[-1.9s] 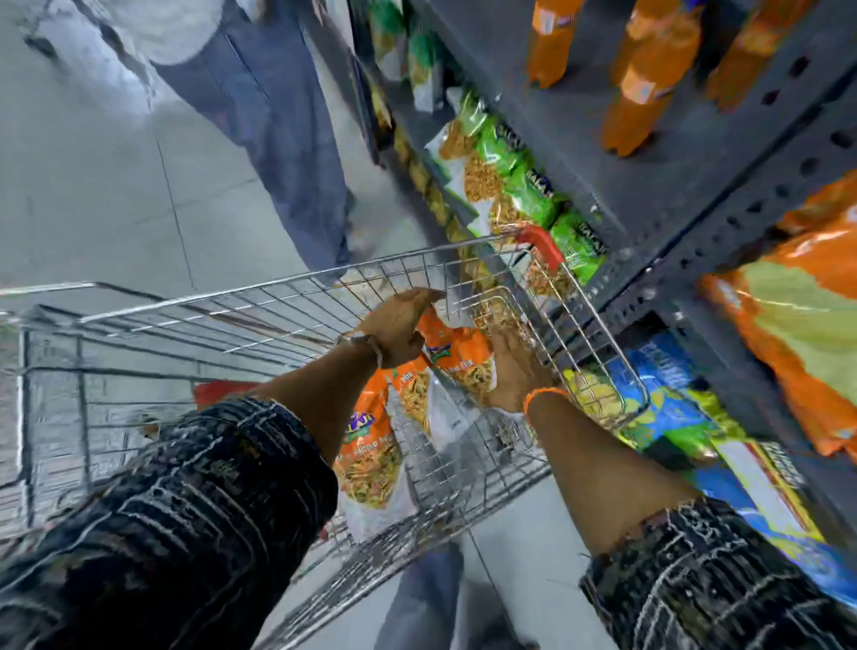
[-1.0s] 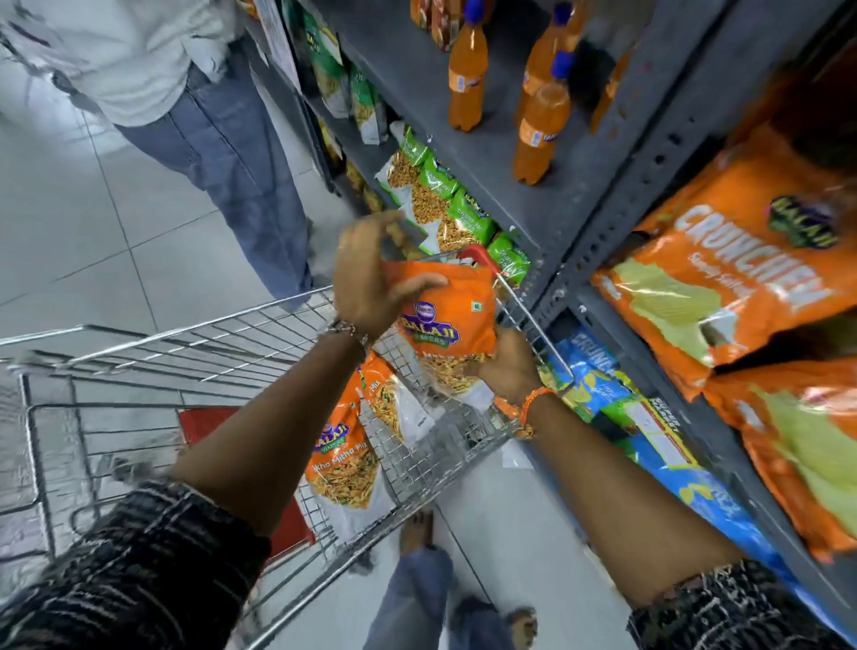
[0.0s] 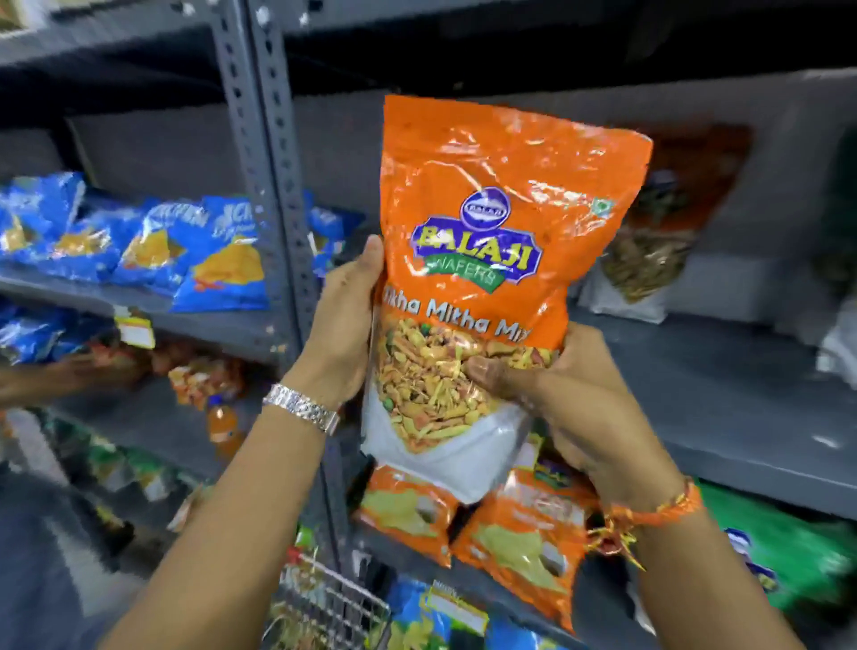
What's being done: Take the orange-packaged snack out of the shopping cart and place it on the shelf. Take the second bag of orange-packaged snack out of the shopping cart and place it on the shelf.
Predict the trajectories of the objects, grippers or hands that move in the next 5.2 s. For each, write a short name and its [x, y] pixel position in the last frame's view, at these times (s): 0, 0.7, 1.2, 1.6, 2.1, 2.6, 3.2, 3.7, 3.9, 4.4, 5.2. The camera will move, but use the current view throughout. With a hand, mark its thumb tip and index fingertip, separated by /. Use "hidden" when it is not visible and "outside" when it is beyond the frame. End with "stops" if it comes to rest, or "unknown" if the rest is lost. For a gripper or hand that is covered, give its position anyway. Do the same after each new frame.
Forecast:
orange Balaji Tikha Mitha Mix bag: [475, 292] [676, 225] [684, 227] [703, 221] stops
orange Balaji Tikha Mitha Mix bag: outside outside outside outside outside outside outside outside outside [218, 586] [506, 254]
left hand: [396, 241]/[438, 257] [607, 207]/[621, 216] [617, 222]/[619, 218] [586, 244]/[572, 194] [336, 330]/[323, 286] outside outside outside outside [160, 599]/[172, 573] [450, 225]/[460, 232]
right hand: [481, 369]/[489, 334] [659, 286]/[662, 256] [672, 282]/[681, 242] [684, 249]/[809, 176] [398, 351]/[422, 294] [214, 644]/[211, 592] outside outside outside [252, 640]/[253, 581] [504, 333]/[514, 287]

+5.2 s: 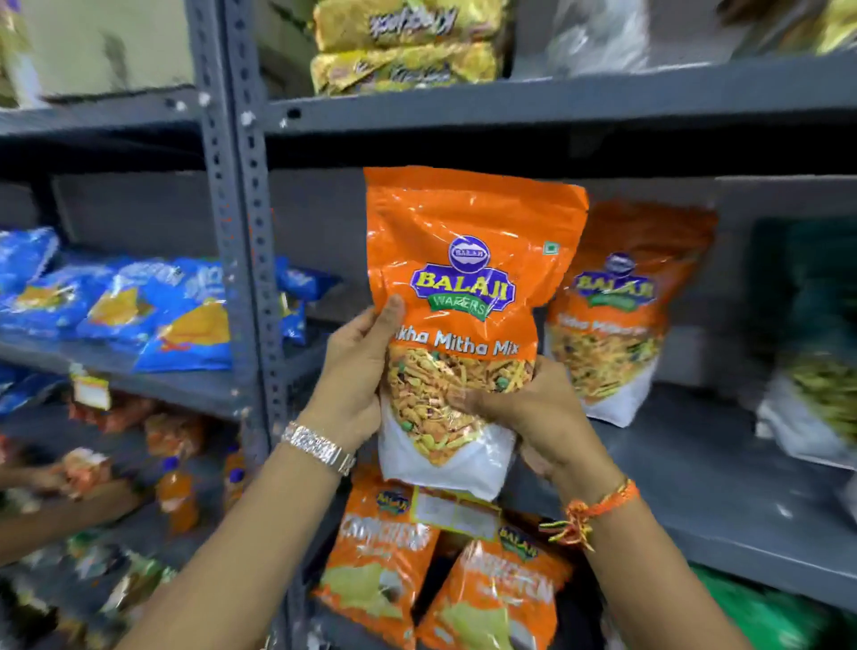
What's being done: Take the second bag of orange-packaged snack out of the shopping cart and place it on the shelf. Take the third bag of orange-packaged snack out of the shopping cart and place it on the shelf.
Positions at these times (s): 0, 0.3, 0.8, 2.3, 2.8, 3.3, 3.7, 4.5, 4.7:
orange Balaji Tikha Mitha Mix bag: [462, 328] [529, 309] [540, 326] hidden hidden hidden hidden [532, 332] [532, 332]
orange Balaji Tikha Mitha Mix bag: hidden hidden hidden outside outside outside outside [290, 489] [389, 427]
left hand: [409, 303]/[421, 306] [479, 285]/[485, 284] [491, 310]/[492, 302] outside unknown
right hand: [458, 405]/[469, 361] [518, 378]/[537, 331] [530, 387]/[556, 338] outside unknown

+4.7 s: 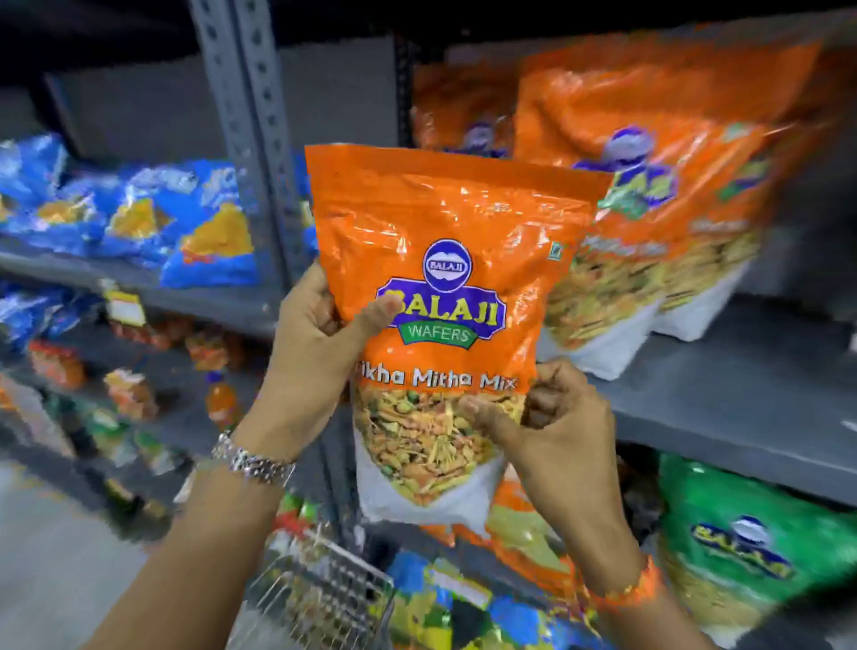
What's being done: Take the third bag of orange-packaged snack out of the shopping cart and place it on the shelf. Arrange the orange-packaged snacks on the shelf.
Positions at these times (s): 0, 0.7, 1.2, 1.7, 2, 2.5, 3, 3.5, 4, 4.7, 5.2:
orange Balaji Tikha Mitha Mix bag: [629, 208] [629, 208] [629, 208] [629, 208] [629, 208] [629, 208] [605, 223] [562, 229] [459, 221] [453, 220] [454, 215]
orange Balaji Tikha Mitha Mix bag: [439, 335] outside outside outside stops
orange Balaji Tikha Mitha Mix bag: [466, 121] [466, 121] [466, 121] [466, 121] [466, 184] [482, 197] stops
left hand: [396, 296]/[381, 259] [850, 275]/[762, 245] [768, 324]/[742, 264] [427, 243]/[422, 237] [439, 214]/[465, 226] [441, 217]/[456, 218] [504, 253]/[496, 222] [541, 307]/[497, 249] [447, 300]/[400, 248] [445, 297]/[400, 249] [483, 246]/[433, 203]
right hand: [465, 404]/[502, 389] outside outside [466, 310]/[477, 237] [451, 259]/[471, 241] [466, 267]/[471, 237] [596, 320]/[683, 262] [577, 329]/[583, 271] [550, 164]/[557, 153] [566, 113]/[556, 116] [682, 220]/[719, 184]

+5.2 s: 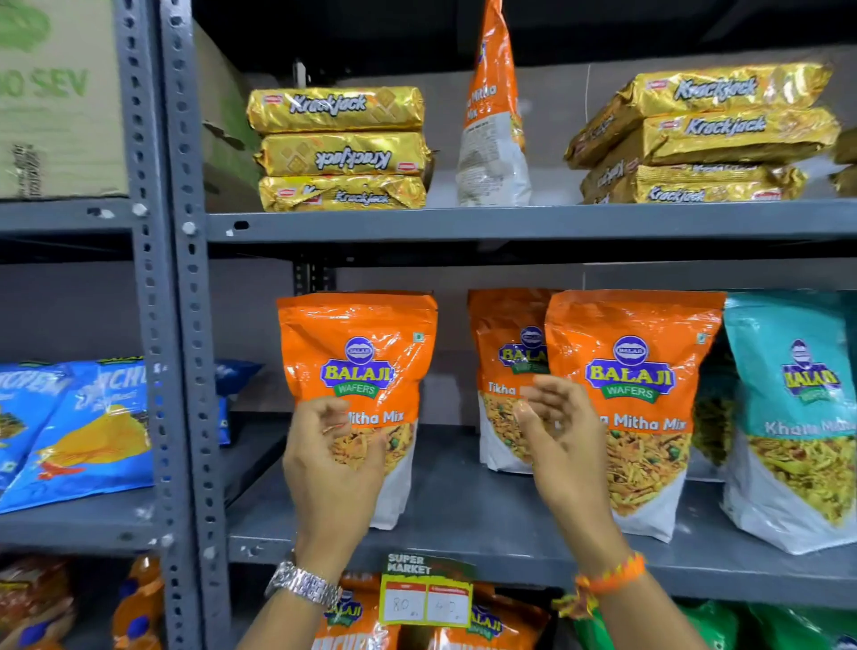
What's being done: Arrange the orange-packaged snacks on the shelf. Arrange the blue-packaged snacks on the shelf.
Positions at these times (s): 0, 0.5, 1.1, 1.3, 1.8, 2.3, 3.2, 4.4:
orange Balaji Tikha Mitha Mix bag: [510, 379] [512, 381] [517, 378] [513, 378] hidden hidden hidden [646, 384]
orange Balaji Tikha Mitha Mix bag: [632, 409] [625, 409] [625, 409] [619, 410] [572, 409] [548, 410] stops
teal Balaji Khatta Mitha Mix bag: [793, 418] [793, 418] [793, 418] [793, 418] [793, 418] [793, 418] [793, 418] [746, 417]
left hand: [386, 434]/[344, 407] [526, 438]/[478, 401] [531, 436]/[508, 406] [530, 434]/[501, 403] [499, 317]/[508, 343] [473, 314]/[485, 340] [712, 416]/[662, 372] [749, 466]/[726, 421]
right hand: [516, 404]/[530, 381] [619, 467]/[698, 423] [618, 489]/[649, 433] [615, 493]/[643, 439] [577, 497]/[607, 447] [554, 496]/[591, 449] [835, 484]/outside outside

